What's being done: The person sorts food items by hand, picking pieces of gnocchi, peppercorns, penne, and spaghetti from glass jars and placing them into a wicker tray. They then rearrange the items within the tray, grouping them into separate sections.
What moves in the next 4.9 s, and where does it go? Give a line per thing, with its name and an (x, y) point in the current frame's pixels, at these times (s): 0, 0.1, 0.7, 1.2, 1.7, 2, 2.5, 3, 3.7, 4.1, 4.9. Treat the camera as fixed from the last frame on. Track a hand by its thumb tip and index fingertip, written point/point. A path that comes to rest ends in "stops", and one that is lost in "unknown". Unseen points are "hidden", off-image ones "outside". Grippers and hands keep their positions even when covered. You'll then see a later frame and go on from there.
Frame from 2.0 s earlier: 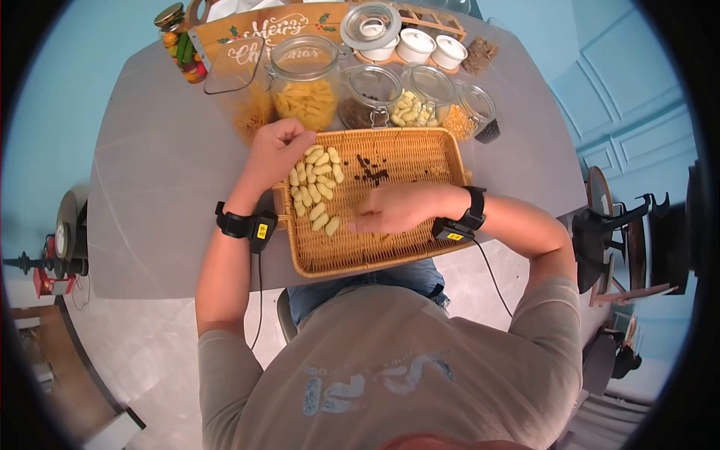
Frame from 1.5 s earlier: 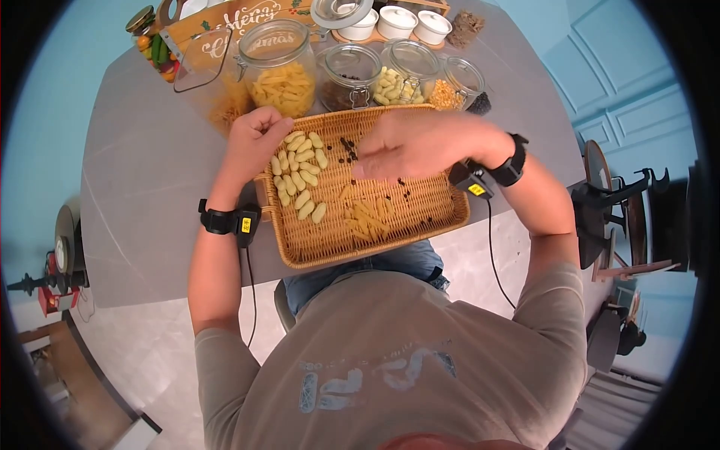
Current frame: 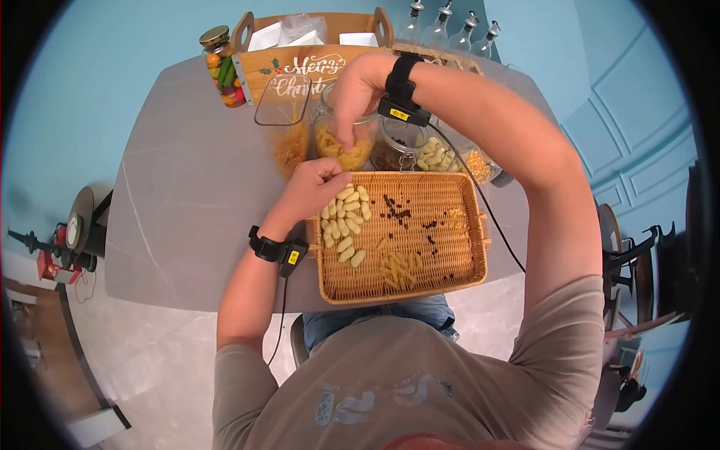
small handful of penne: hidden hidden hidden hidden hidden hidden hidden (353, 114) (353, 108) (353, 104) (394, 261)
right hand: (350, 150)/(350, 146) (347, 154)/(348, 147) (343, 148)/(358, 143) (346, 124)/(357, 120) (353, 158)/(346, 151) (352, 153)/(357, 156) (346, 153)/(348, 149) (342, 131)/(351, 130) (349, 119)/(343, 119) (359, 108)/(351, 112) (416, 222)/(413, 221)

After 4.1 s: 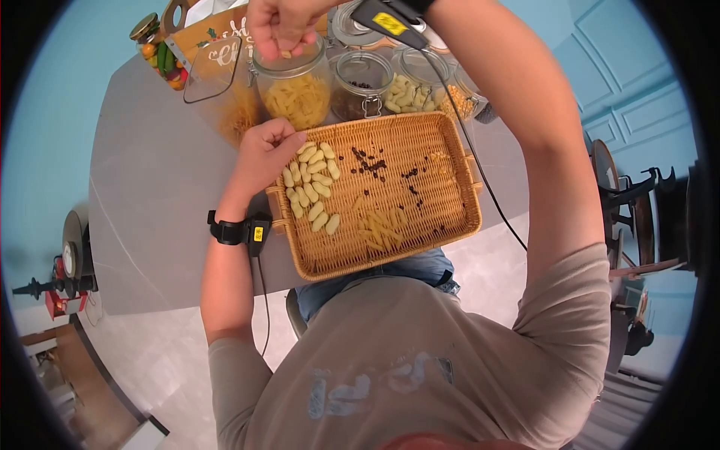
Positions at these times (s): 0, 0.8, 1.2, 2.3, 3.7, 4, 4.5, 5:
small handful of penne: (286, 53) (374, 221) stops
bundle of spaghetti: hidden hidden hidden hidden (254, 83) (322, 158) (302, 154) (321, 149)
left hand: (302, 136)/(292, 149) (302, 136)/(292, 148) (302, 137)/(293, 148) (303, 139)/(288, 149) (199, 104)/(278, 102) (247, 122)/(307, 116) (248, 121)/(297, 112) (301, 138)/(316, 146)
right hand: (289, 55)/(282, 63) (383, 180)/(382, 177) (222, 56)/(227, 57) (240, 102)/(236, 82) (316, 52)/(343, 57) (350, 155)/(367, 149) (328, 163)/(312, 149) (343, 167)/(364, 142)

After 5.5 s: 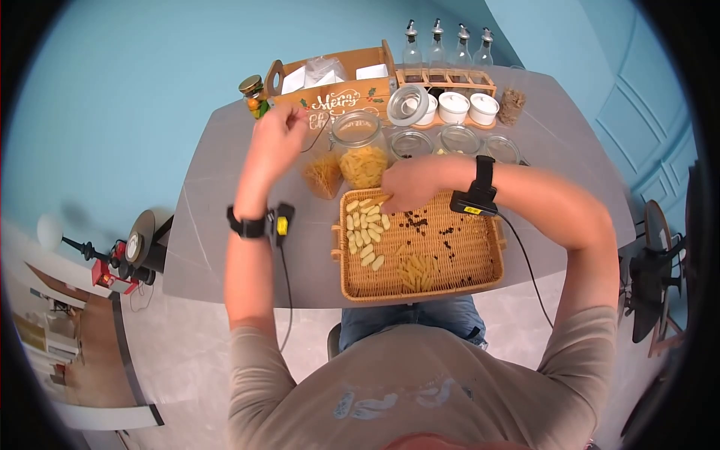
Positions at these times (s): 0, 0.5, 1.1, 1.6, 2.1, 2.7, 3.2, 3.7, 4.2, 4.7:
bundle of spaghetti: (380, 201) (384, 222) (382, 227) (386, 229) (352, 163) (326, 156) (350, 152) (389, 158) (398, 186) (382, 199)
left hand: (309, 121)/(305, 124) (345, 132)/(323, 148) (351, 131)/(337, 137) (351, 113)/(321, 142) (298, 125)/(299, 128) (301, 135)/(314, 128) (334, 145)/(344, 141) (382, 188)/(384, 169) (363, 167)/(368, 154) (365, 159)/(396, 156)
right hand: (385, 213)/(404, 201) (388, 233)/(406, 220) (388, 237)/(404, 222) (395, 239)/(411, 225) (345, 176)/(362, 192) (320, 123)/(300, 130) (352, 124)/(335, 124) (387, 133)/(380, 140) (385, 199)/(411, 219) (394, 228)/(409, 218)

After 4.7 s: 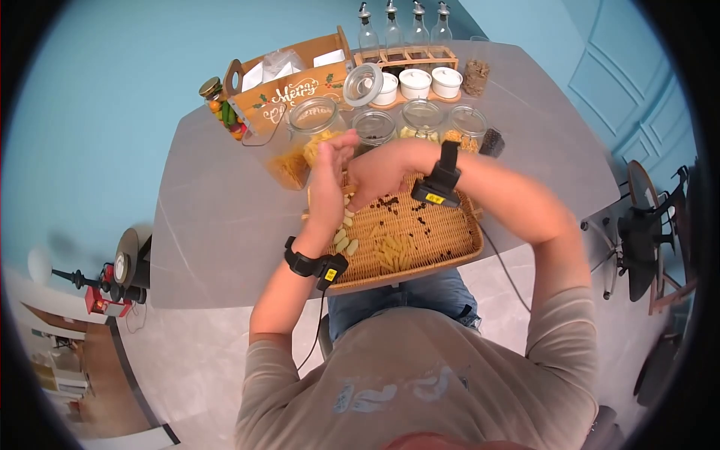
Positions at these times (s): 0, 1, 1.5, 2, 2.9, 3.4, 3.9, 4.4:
bundle of spaghetti: (347, 182) (382, 214) (397, 228) stops
left hand: (320, 142)/(353, 136) (276, 161)/(310, 158) (294, 166)/(316, 168) (325, 170)/(329, 174) (342, 189)/(338, 195) (332, 183)/(329, 187) stops
right hand: (361, 209)/(377, 198) (387, 207)/(393, 199) (388, 212)/(389, 206) (432, 184)/(437, 183) (444, 180)/(445, 190) (445, 182)/(446, 191) (447, 182)/(448, 190) (407, 207)/(391, 191)

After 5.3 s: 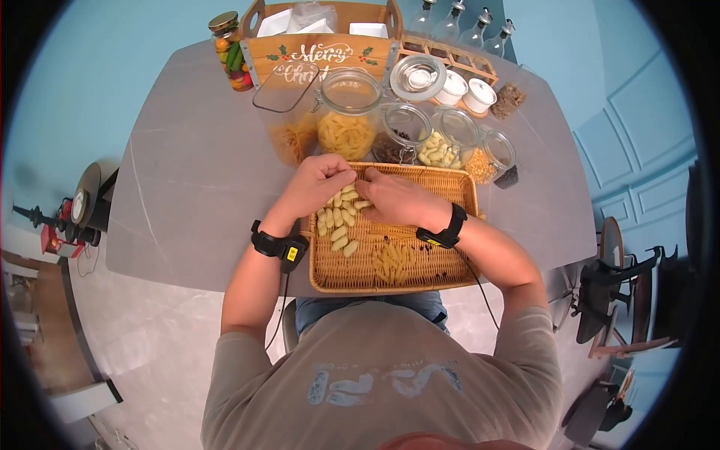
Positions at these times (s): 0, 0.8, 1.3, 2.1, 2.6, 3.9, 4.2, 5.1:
few pale gnocchi pieces: (360, 200) (443, 137) hidden hidden hidden hidden hidden hidden
few pale gnocchi pieces: hidden hidden (353, 210) (353, 210) (353, 210) (464, 127) hidden hidden
few pale gnocchi pieces: hidden (353, 191) (353, 191) (353, 191) (353, 191) (353, 191) (353, 191) (383, 189)
right hand: (369, 212)/(370, 195) (447, 150)/(453, 139) (412, 194)/(409, 182) (371, 250)/(360, 237) (459, 128)/(467, 121) (464, 134)/(470, 119) (398, 185)/(393, 177) (391, 197)/(393, 175)

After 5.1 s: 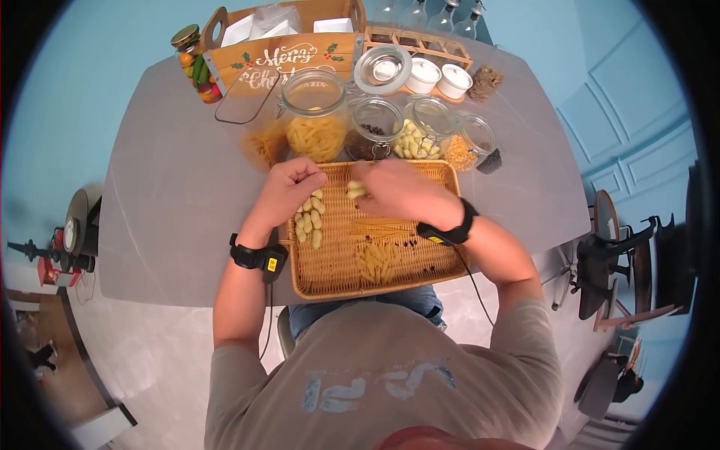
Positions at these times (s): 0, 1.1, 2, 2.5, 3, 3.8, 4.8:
few pale gnocchi pieces: hidden hidden (309, 182) (296, 185) (347, 187) hidden hidden
few pale gnocchi pieces: hidden (320, 234) (320, 234) (320, 234) (320, 234) (316, 240) (408, 121)
left hand: (323, 177)/(319, 184) (320, 173)/(316, 183) (289, 148)/(290, 162) (289, 149)/(289, 162) (293, 150)/(292, 163) stops
right hand: (366, 196)/(367, 173) (327, 212)/(335, 199) (357, 178)/(358, 170) (312, 187)/(314, 181) (361, 187)/(366, 183) (330, 240)/(329, 232) (406, 134)/(413, 126)

